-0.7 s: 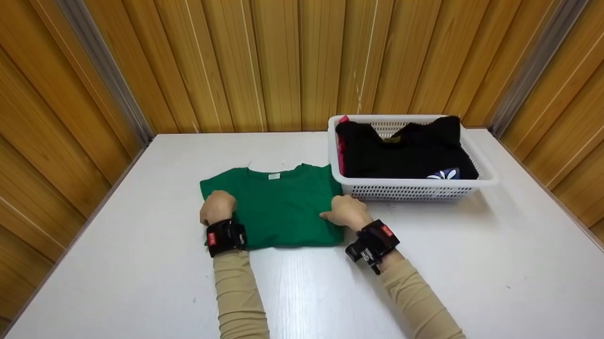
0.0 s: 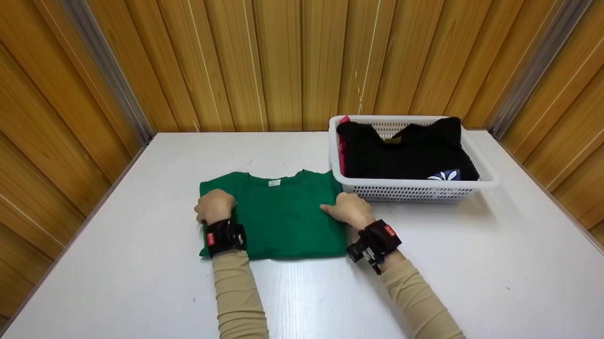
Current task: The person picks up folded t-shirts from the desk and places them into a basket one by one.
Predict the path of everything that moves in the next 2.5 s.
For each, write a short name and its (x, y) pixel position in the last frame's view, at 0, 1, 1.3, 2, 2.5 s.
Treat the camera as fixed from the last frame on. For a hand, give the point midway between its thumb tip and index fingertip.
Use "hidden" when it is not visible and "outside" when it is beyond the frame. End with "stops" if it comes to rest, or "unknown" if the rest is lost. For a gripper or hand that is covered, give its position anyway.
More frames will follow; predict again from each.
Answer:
folded green t-shirt: (277, 217) (279, 218) (278, 217) (277, 202) hidden
left hand: (227, 208) (240, 203) (241, 201) (233, 178) unknown
right hand: (335, 213) (323, 202) (320, 194) (320, 181) unknown

